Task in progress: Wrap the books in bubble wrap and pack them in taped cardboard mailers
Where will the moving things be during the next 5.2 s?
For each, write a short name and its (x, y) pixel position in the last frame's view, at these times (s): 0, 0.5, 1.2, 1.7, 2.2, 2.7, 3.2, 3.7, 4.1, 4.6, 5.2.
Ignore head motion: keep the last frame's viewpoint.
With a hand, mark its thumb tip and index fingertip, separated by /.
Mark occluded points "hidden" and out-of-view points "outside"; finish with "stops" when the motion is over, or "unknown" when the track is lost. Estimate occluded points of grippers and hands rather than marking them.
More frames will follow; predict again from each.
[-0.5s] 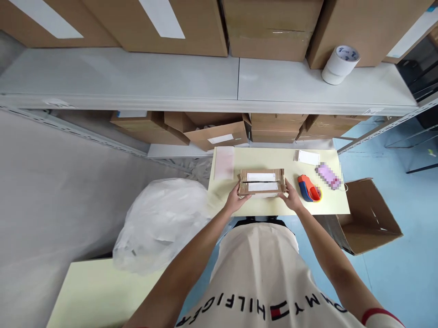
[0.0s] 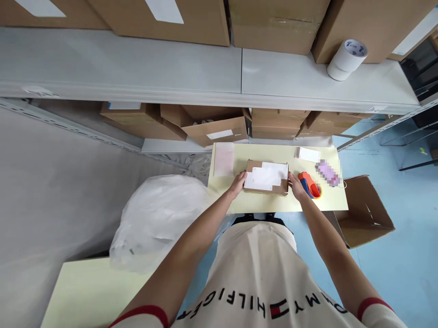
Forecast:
pale pink wrapped book: (224, 159) (224, 159) (224, 159) (224, 159) (224, 159) (224, 159) (223, 158) (225, 157) (263, 162) (272, 177) (266, 175)
left hand: (248, 172)/(252, 172) (256, 189)/(250, 183) (258, 187)/(251, 184) (259, 188)/(251, 178) (257, 187)/(253, 177) (261, 194)/(251, 170) (228, 174)/(218, 170) (220, 167)/(216, 161) (243, 163)/(247, 157) (259, 177)/(264, 174) (247, 187)/(247, 180)

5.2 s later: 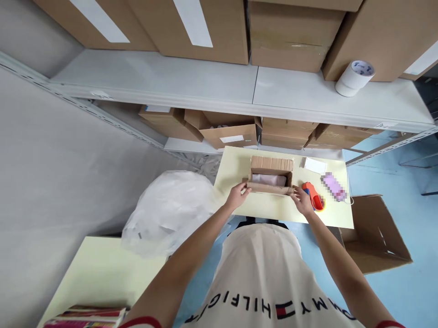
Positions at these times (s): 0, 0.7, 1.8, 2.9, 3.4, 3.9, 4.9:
small cardboard box with white labels: (271, 177) (270, 180) (267, 188) (258, 182) (258, 182) (264, 183) (269, 176)
blue and orange tape dispenser: (313, 197) (313, 197) (263, 174) (272, 175) (279, 178) (277, 180) (303, 181)
left hand: (249, 190)/(250, 183) (250, 184)/(252, 172) (257, 194)/(259, 181) (258, 171)/(259, 176) (241, 173)/(240, 178) (251, 180)/(248, 172) (285, 198)/(286, 176)
right hand: (290, 194)/(291, 187) (288, 186)/(287, 181) (271, 166)/(276, 174) (279, 169)/(286, 177) (283, 171)/(290, 179) (283, 173)/(288, 179) (305, 180)/(310, 186)

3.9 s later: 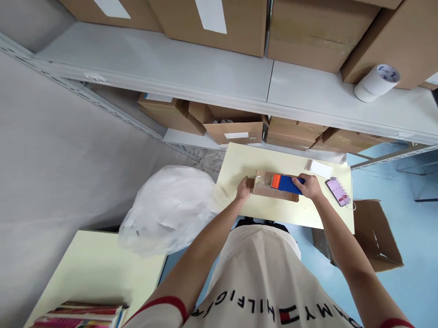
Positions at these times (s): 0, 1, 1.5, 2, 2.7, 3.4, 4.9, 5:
small cardboard box with white labels: (274, 188) (278, 180) (279, 182) (281, 183) (276, 184) (269, 189) (280, 187) (280, 187)
blue and orange tape dispenser: (286, 184) (310, 186) (311, 190) (317, 194) (317, 200) (317, 200) (308, 207) (304, 214)
left hand: (257, 180)/(252, 171) (290, 201)/(291, 178) (288, 202)/(297, 188) (289, 205)/(294, 178) (257, 172)/(251, 165) (253, 180)/(252, 178) (297, 192)/(297, 192) (292, 190)/(292, 189)
right hand: (292, 177)/(296, 183) (313, 185)/(317, 190) (308, 190)/(314, 191) (315, 202)/(314, 200) (286, 200)/(293, 183) (288, 182)/(285, 182) (311, 211)/(301, 221) (305, 216)/(295, 226)

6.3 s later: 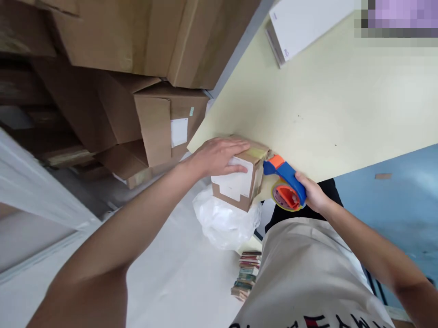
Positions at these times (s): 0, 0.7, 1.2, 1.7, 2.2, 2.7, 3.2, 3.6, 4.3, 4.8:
small cardboard box with white labels: (237, 177) (233, 171) (241, 171) (210, 159) (214, 156) (227, 155) (230, 153) (232, 152) (231, 163) (232, 163)
blue and orange tape dispenser: (285, 182) (265, 141) (307, 202) (261, 132) (294, 172) (259, 129) (291, 162) (288, 176) (285, 148) (276, 192)
left hand: (246, 169)/(251, 147) (238, 142)/(233, 121) (239, 142)/(231, 123) (241, 148)/(215, 115) (243, 144)/(218, 110) (242, 155)/(202, 127) unknown
right hand: (293, 171)/(284, 183) (270, 152)/(265, 120) (314, 211)/(308, 179) (272, 137)/(257, 114) (299, 180)/(292, 148) (271, 137)/(256, 112) (304, 176)/(291, 143) (296, 187)/(292, 157) (302, 162)/(284, 129) (292, 193)/(269, 180)

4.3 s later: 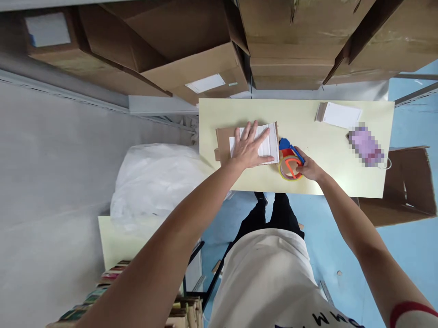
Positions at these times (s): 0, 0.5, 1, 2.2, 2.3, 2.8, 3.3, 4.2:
small cardboard box with white labels: (248, 145) (249, 145) (246, 146) (246, 146) (246, 146) (246, 146) (251, 145) (271, 154)
blue and orange tape dispenser: (291, 159) (273, 182) hidden hidden hidden outside stops
left hand: (274, 160)/(268, 130) (273, 156)/(267, 127) (272, 175)/(261, 155) unknown
right hand: (296, 173)/(293, 150) (281, 189)/(270, 172) unknown

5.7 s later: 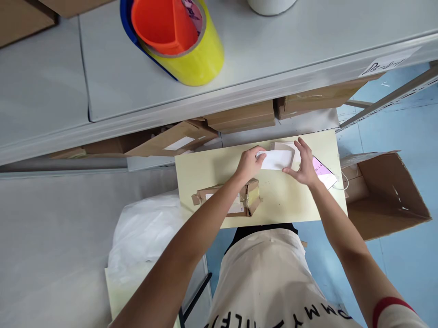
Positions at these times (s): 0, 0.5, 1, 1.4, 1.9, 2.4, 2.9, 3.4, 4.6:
white shipping label: (275, 159) (275, 164) (274, 166) (275, 165) (266, 153) (261, 166) (216, 240) (164, 278) (187, 299)
left hand: (265, 154)/(266, 153) (278, 161)/(282, 163) (277, 158)/(277, 165) (280, 156)/(278, 163) (270, 141)/(268, 146) (257, 149)/(259, 152) (198, 264)/(204, 246) (133, 326)/(166, 288) (182, 310)/(194, 303)
right hand: (280, 169)/(285, 151) (279, 164)/(279, 165) (279, 163)/(281, 164) (281, 162)/(282, 162) (290, 158)/(287, 155) (272, 175)/(276, 148) (215, 256)/(214, 242) (184, 284)/(177, 277) (192, 304)/(190, 299)

